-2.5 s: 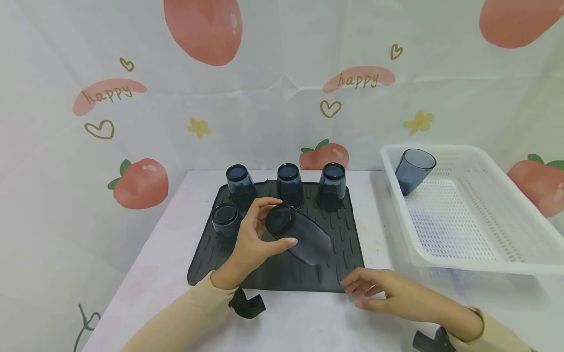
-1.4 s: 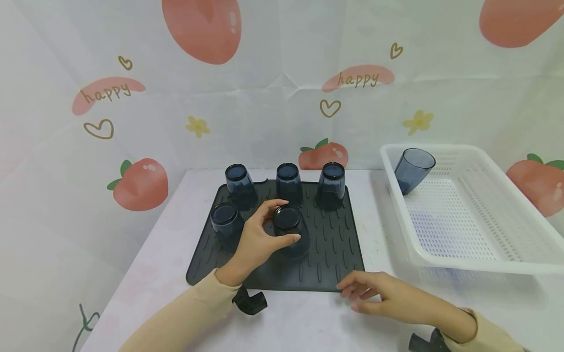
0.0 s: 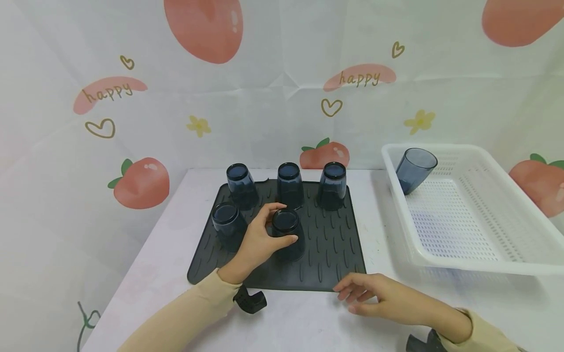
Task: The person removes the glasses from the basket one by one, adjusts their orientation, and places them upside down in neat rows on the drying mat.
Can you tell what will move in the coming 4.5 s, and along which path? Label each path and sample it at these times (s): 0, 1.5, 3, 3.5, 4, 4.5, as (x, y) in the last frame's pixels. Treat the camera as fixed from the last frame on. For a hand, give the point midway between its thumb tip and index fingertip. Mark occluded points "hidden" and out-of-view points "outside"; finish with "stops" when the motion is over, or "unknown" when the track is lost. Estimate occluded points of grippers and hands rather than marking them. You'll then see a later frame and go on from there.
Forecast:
left hand: (289, 223) (290, 222) (281, 207) (299, 227) (324, 274) (323, 292)

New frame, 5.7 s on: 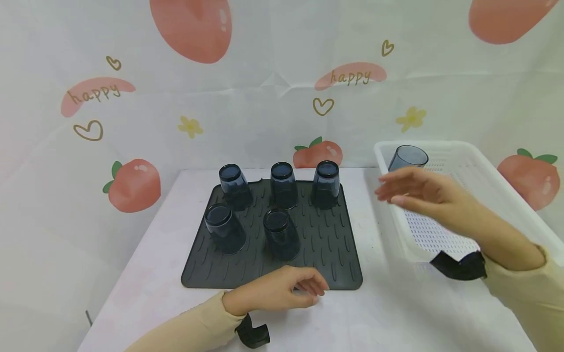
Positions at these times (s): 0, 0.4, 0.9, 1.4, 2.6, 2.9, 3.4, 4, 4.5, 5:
dark blue translucent glass: (407, 161) (407, 161) (407, 161) (407, 161) (403, 168) (403, 169) (404, 168) (404, 171) (407, 173) (417, 163)
right hand: (388, 193) (429, 121) (441, 114) (430, 133) (407, 153) (407, 153) (407, 153) (409, 155) (413, 156) (429, 144)

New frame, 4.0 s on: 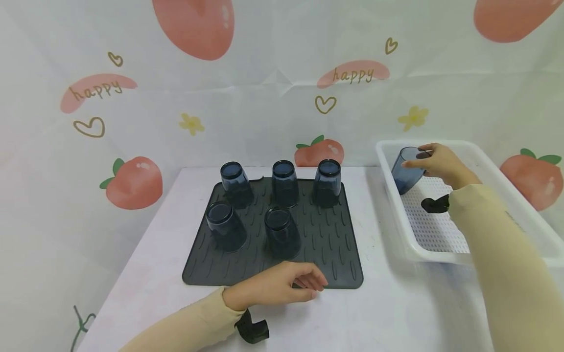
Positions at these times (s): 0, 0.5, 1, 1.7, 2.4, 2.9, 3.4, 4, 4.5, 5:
dark blue translucent glass: (408, 169) (411, 171) (422, 161) (437, 147) (425, 153) (407, 173) (391, 194) (382, 217) (371, 240) (356, 246)
left hand: (320, 293) (319, 293) (319, 293) (317, 291) (318, 292) (319, 287) (321, 268) (325, 253) (327, 251) (330, 256)
right hand: (411, 154) (416, 154) (432, 143) (459, 129) (448, 141) (430, 160) (413, 181) (397, 206) (386, 225) (370, 234)

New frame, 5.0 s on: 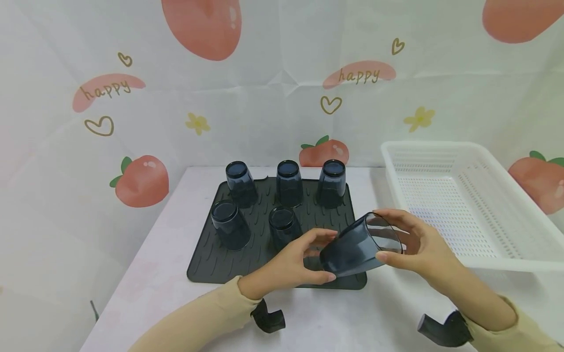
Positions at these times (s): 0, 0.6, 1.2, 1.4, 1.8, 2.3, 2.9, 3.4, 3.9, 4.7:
dark blue translucent glass: (360, 245) (353, 250) (348, 248) (346, 248) (339, 247) (336, 250) (329, 259) (328, 256) (335, 248) (340, 240)
left hand: (333, 256) (334, 260) (329, 258) (327, 258) (318, 253) (312, 248) (310, 248) (312, 245) (324, 238) (337, 233)
right hand: (374, 235) (368, 238) (366, 236) (365, 236) (367, 241) (362, 251) (363, 276) (364, 308) stops

